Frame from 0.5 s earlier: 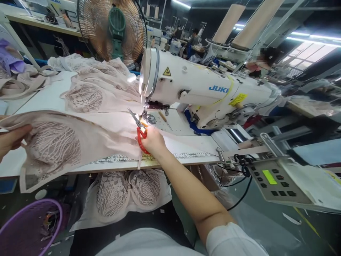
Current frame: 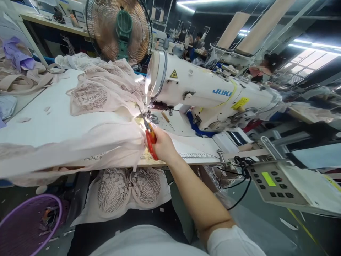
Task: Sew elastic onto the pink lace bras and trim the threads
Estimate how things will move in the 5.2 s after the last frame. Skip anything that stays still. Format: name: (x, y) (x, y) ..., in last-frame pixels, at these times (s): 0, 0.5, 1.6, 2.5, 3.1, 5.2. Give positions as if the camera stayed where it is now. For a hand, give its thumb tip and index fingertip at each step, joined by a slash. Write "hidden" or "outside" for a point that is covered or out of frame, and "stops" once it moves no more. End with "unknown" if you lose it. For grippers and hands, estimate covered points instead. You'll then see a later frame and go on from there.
red and orange scissors: (149, 131) (163, 218) (157, 185) (174, 184) (175, 186) (160, 192)
pink lace bra: (69, 153) (106, 216) (91, 204) (141, 180) (143, 178) (142, 177)
right hand: (145, 142)/(148, 141) (155, 230)/(163, 220) (159, 207)/(170, 187) (162, 189)/(167, 186) (165, 186)/(170, 184) (156, 194)/(168, 191)

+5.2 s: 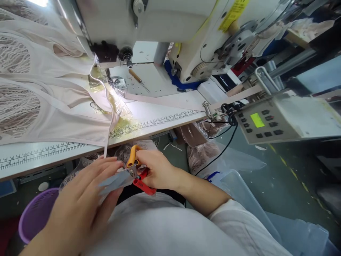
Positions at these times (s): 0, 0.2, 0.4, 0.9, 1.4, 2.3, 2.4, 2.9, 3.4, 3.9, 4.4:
red and orange scissors: (134, 172) (134, 172) (142, 167) (147, 159) (150, 169) (152, 168) (152, 167) (151, 168) (141, 170) (186, 147) (234, 123)
pink lace bra: (88, 173) (91, 174) (100, 181) (102, 179) (100, 178) (101, 177) (102, 178) (102, 178) (99, 176) (114, 171) (127, 167)
left hand: (112, 188)/(122, 176) (121, 173)/(129, 177) (115, 170)/(120, 175) (120, 170)/(122, 173) (124, 168)/(124, 177) (129, 164)/(126, 176) (129, 164)/(126, 177) (127, 164)/(127, 173) (126, 164)/(128, 166) unknown
right hand: (131, 175)/(142, 169) (127, 179)/(139, 171) (129, 175)/(140, 169) (144, 186)/(154, 166) (156, 189)/(162, 173) (156, 187)/(164, 173) (156, 189)/(164, 173) (148, 186)/(163, 175) (136, 177)/(153, 170) unknown

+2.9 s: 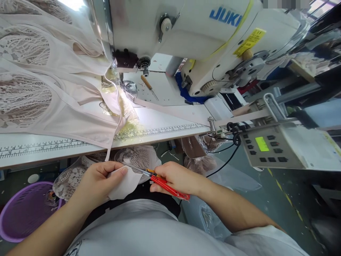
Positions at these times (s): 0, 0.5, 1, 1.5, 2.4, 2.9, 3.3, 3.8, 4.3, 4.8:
red and orange scissors: (152, 176) (142, 176) (191, 160) (242, 143) (119, 102) (148, 118) (153, 190) (157, 176) (135, 161) (137, 161)
pink lace bra: (96, 176) (94, 174) (109, 171) (123, 169) (121, 155) stops
pink lace bra: (45, 105) (45, 105) (45, 105) (45, 105) (40, 123) (23, 184) (85, 195) (89, 192) (85, 197) (80, 188)
left hand: (130, 168)/(127, 178) (128, 169)/(129, 170) unknown
right hand: (146, 194)/(163, 185) (137, 183)/(155, 178) unknown

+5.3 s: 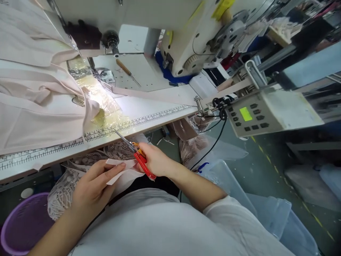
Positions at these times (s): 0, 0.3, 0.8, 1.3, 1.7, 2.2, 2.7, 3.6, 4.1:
red and orange scissors: (136, 153) (133, 148) (148, 157) (149, 158) (144, 160) (138, 166) (139, 164) (146, 167) (148, 166)
pink lace bra: (88, 181) (87, 181) (92, 185) (93, 186) (92, 189) (88, 187) (101, 185) (84, 188) (81, 187)
left hand: (114, 176)/(129, 168) (116, 173)/(115, 162) (115, 165)/(111, 161) (109, 168)/(104, 169) (97, 171)/(91, 157) (129, 173)/(131, 176) (117, 169)/(115, 168) (124, 167)/(118, 172) (123, 166)/(117, 172)
right hand: (134, 165)/(139, 157) (138, 157)/(137, 150) (139, 175)/(141, 160) (136, 168)/(146, 162) (135, 170)/(142, 164) (132, 179)/(142, 170) (129, 178)/(138, 168) (149, 192)/(158, 175) (149, 194)/(161, 172)

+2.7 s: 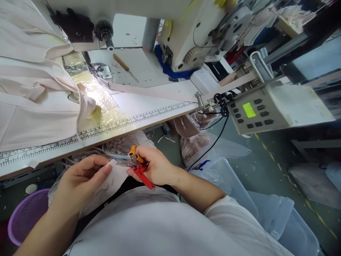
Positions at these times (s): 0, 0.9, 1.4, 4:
red and orange scissors: (136, 163) (144, 165) (146, 165) hidden
pink lace bra: (96, 183) (89, 182) (89, 182) (86, 164)
left hand: (113, 167)/(111, 167) (120, 166)/(115, 171) (119, 165)/(114, 170) (94, 208)/(104, 196)
right hand: (126, 176)/(135, 166) (147, 190)/(156, 173) (147, 193)/(159, 170) unknown

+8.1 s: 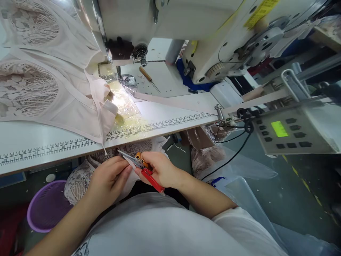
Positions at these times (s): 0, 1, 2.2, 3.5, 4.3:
red and orange scissors: (142, 166) (142, 167) (150, 160) (183, 162) (170, 164)
pink lace bra: (99, 179) (106, 182) (117, 185) (118, 177) (118, 175)
left hand: (128, 166)/(132, 170) (120, 166)/(123, 167) (120, 170)/(122, 169) (126, 164)/(125, 158) (149, 165)/(147, 171)
right hand: (134, 174)/(148, 170) (135, 176)/(148, 171) (139, 181)/(144, 167) (164, 167)/(171, 167) (150, 180)/(155, 164)

